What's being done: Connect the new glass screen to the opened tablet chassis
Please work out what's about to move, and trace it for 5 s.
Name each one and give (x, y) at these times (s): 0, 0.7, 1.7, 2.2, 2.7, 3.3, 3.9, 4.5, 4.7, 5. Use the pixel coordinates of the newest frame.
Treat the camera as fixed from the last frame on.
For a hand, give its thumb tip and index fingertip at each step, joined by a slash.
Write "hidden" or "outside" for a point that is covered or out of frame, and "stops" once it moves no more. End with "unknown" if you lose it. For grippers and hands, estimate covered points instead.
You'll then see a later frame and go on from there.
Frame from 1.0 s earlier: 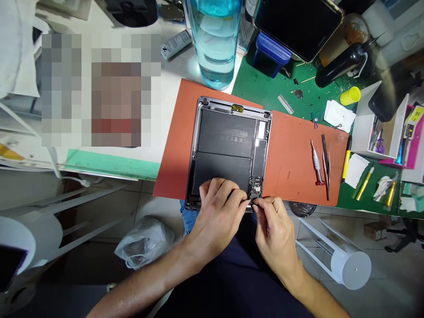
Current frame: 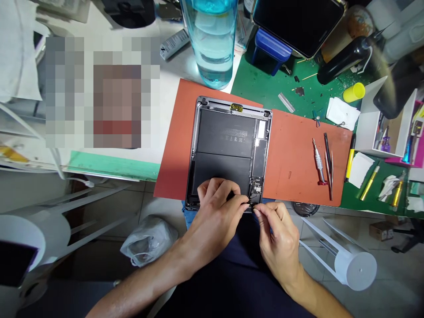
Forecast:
left hand: (243, 202)/(247, 203) (244, 202)/(247, 206) (246, 201)/(249, 203) (247, 199)/(252, 201) (246, 201)/(250, 203) (240, 198)/(244, 199) (242, 186)/(256, 182) (251, 188)/(262, 174) stops
right hand: (262, 213)/(252, 208) (260, 214)/(252, 211) (260, 216)/(255, 210) (267, 211)/(258, 208) (267, 196)/(260, 195) (262, 197)/(260, 202) (261, 198)/(258, 201) (261, 201)/(257, 203) stops

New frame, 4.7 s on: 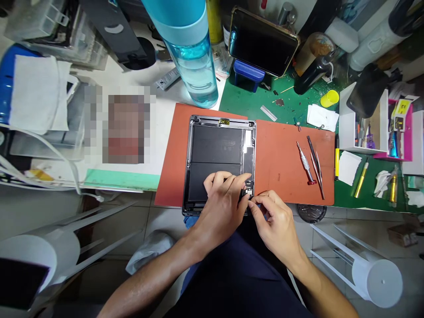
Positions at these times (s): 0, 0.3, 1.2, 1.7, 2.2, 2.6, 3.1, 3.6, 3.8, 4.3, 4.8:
left hand: (243, 192)/(251, 177) (241, 191)/(250, 176) (236, 194)/(243, 180) (235, 195)/(243, 181) (235, 196)/(243, 186) (240, 195)/(246, 188) (239, 204)/(245, 206) stops
right hand: (253, 203)/(249, 206) (252, 202)/(249, 207) (253, 198)/(249, 199) (252, 198)/(246, 193) (252, 199)/(247, 194) (252, 199)/(246, 194) (254, 198)/(249, 196) (252, 195)/(248, 196) (252, 196)/(247, 197) (256, 196)/(251, 196) (321, 178)/(318, 183)

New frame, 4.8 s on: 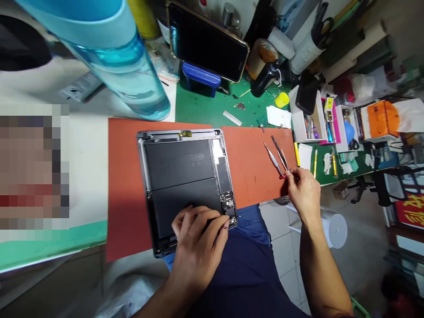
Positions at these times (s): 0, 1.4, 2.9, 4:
metal tweezers: (284, 162) (241, 224) (246, 227) (260, 179)
right hand: (288, 171)/(286, 175) (246, 226)/(245, 246) (256, 234)/(249, 236) (231, 206)/(222, 203)

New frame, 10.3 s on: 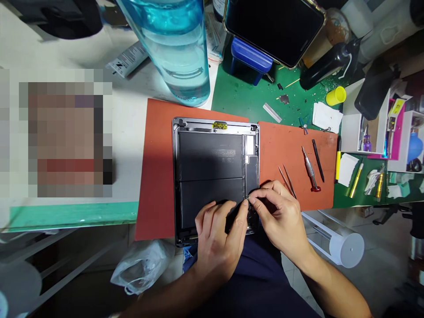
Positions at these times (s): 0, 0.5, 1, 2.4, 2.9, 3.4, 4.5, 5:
right hand: (255, 197)/(248, 200) (255, 196)/(248, 198) (255, 197)/(248, 199) (253, 205)/(249, 206) (253, 204)/(249, 207) (253, 208)/(249, 210) (259, 207)/(250, 204) (258, 205)/(252, 208)

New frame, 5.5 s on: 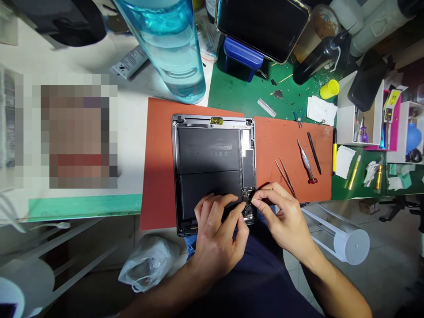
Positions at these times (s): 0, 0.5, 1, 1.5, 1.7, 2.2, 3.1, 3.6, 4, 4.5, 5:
metal tweezers: (286, 178) (286, 178) (286, 178) (286, 178) (286, 178) (286, 178) (286, 178) (286, 178) (286, 178) (285, 176) (273, 200)
left hand: (237, 213)/(247, 206) (238, 214)/(247, 206) (234, 214)/(244, 207) (242, 216)/(249, 204) (239, 213)/(244, 204) (239, 208)/(241, 203) (239, 206)/(244, 200) stops
right hand: (256, 199)/(252, 205) (254, 198)/(249, 203) (250, 195)/(244, 199) (258, 197)/(253, 202) (255, 195)/(249, 200) (252, 193)/(244, 199) (250, 193)/(243, 194) (252, 192)/(245, 193) (253, 196)/(240, 192) (286, 185)/(288, 182) (279, 205)/(272, 201)

